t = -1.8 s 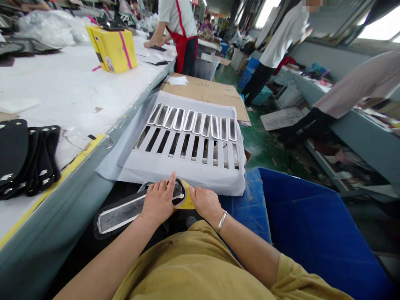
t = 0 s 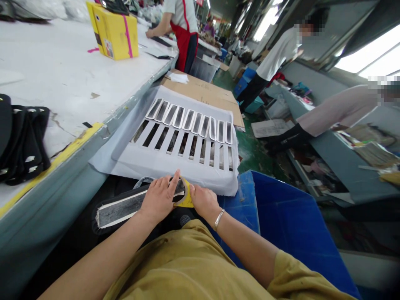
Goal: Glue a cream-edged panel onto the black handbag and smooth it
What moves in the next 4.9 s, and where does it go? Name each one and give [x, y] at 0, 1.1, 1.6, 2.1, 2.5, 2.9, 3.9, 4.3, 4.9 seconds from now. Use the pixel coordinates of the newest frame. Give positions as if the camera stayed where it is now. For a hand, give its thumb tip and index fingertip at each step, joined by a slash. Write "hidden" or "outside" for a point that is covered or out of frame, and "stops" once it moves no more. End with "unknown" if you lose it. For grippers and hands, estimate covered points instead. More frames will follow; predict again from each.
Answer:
yellow plastic scraper: [186, 195] [183, 191] [212, 163] [211, 169] [200, 171] [206, 164] [203, 163] [191, 154] [161, 162]
black handbag with cream-edged strip: [134, 208] [132, 208] [137, 208] [140, 206] [141, 207] [143, 208] [141, 209] [141, 206] [145, 211]
left hand: [174, 196]/[179, 172] [175, 203]/[176, 170] [174, 204]/[172, 171] [178, 200]/[174, 178] [176, 196]/[174, 177] [175, 197]/[176, 177] [179, 199]/[177, 177] [179, 199]/[178, 177] [133, 218]/[116, 198]
right hand: [191, 187]/[194, 195] [187, 184]/[191, 190] [214, 151]/[207, 162] [206, 163]/[201, 161] [195, 164]/[190, 165] [203, 157]/[197, 159] [195, 157]/[191, 160] [185, 151]/[181, 155] [162, 168]/[157, 162]

